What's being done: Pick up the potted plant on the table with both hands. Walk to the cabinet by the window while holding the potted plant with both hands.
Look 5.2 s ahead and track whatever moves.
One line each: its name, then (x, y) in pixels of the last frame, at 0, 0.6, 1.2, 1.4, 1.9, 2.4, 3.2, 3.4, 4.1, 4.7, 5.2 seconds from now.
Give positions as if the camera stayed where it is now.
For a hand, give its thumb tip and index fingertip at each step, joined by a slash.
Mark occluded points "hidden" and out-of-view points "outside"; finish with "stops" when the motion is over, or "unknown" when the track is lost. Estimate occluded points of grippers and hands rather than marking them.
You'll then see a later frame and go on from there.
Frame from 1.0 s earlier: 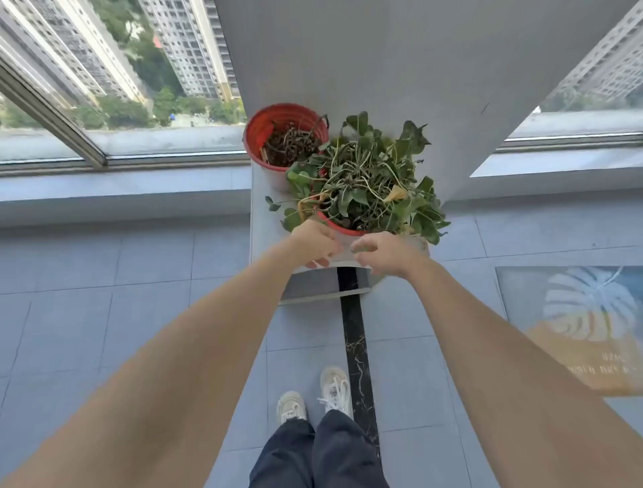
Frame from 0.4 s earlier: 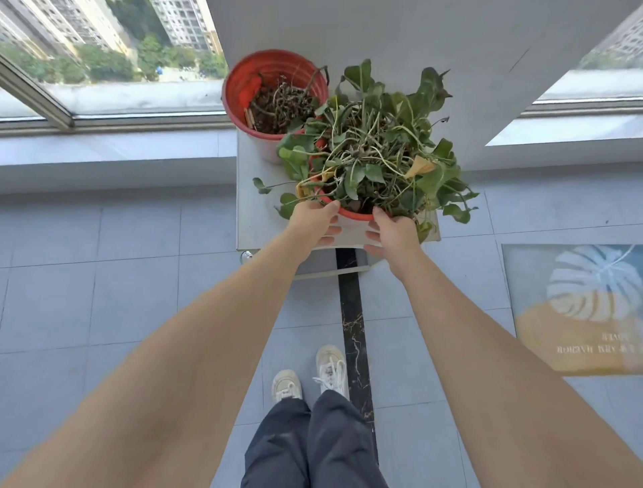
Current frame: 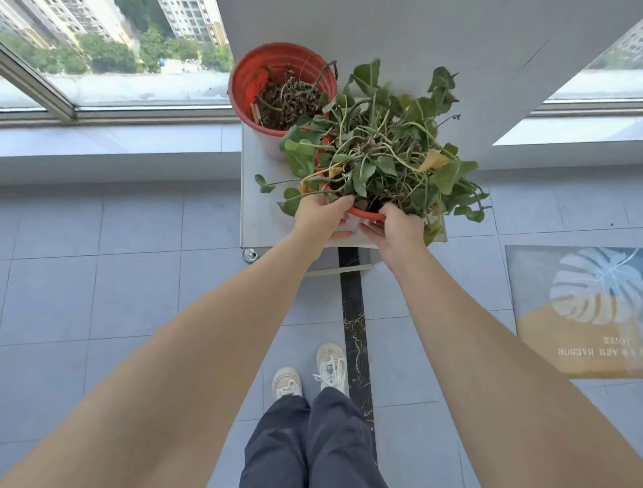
leafy plant in red pot: (377, 171) (465, 8) hidden hidden hidden hidden hidden hidden hidden hidden hidden
left hand: (350, 201)/(346, 204) (399, 27)/(390, 10) unknown
right hand: (379, 212)/(380, 210) (463, 103)/(458, 88) unknown

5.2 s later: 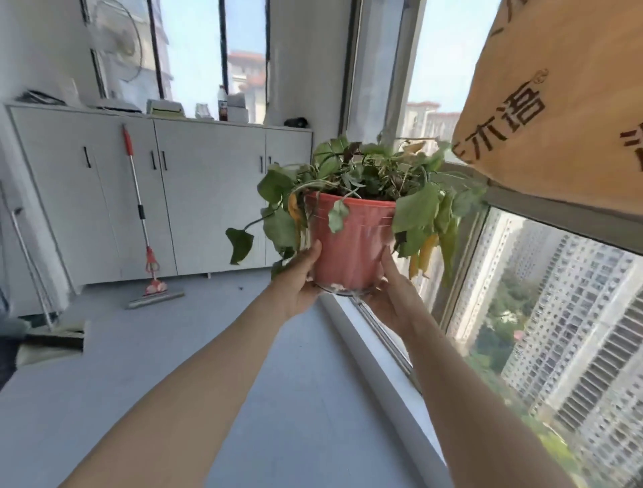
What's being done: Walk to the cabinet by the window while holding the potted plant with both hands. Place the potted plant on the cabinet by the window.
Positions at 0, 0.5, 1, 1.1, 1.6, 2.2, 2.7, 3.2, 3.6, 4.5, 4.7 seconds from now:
leafy plant in red pot: (352, 223) (258, 171) (273, 152) (274, 148) (256, 131) (263, 116) (267, 105) (266, 106) stops
left hand: (324, 242)/(333, 246) (241, 183)/(246, 187) (261, 160)/(266, 164) (263, 154)/(267, 160) (249, 136)/(253, 142) (257, 122)/(260, 126) (262, 110)/(263, 114) (261, 110)/(262, 115) (258, 112)/(258, 116) (263, 120)/(259, 121) (263, 120)/(257, 121)
right hand: (381, 249)/(357, 259) (275, 186)/(265, 197) (282, 163)/(277, 171) (283, 158)/(279, 166) (264, 139)/(261, 145) (269, 123)/(268, 130) (272, 112)/(269, 117) (271, 112)/(269, 116) (268, 114)/(269, 120) (263, 121)/(268, 118) (263, 120)/(269, 121)

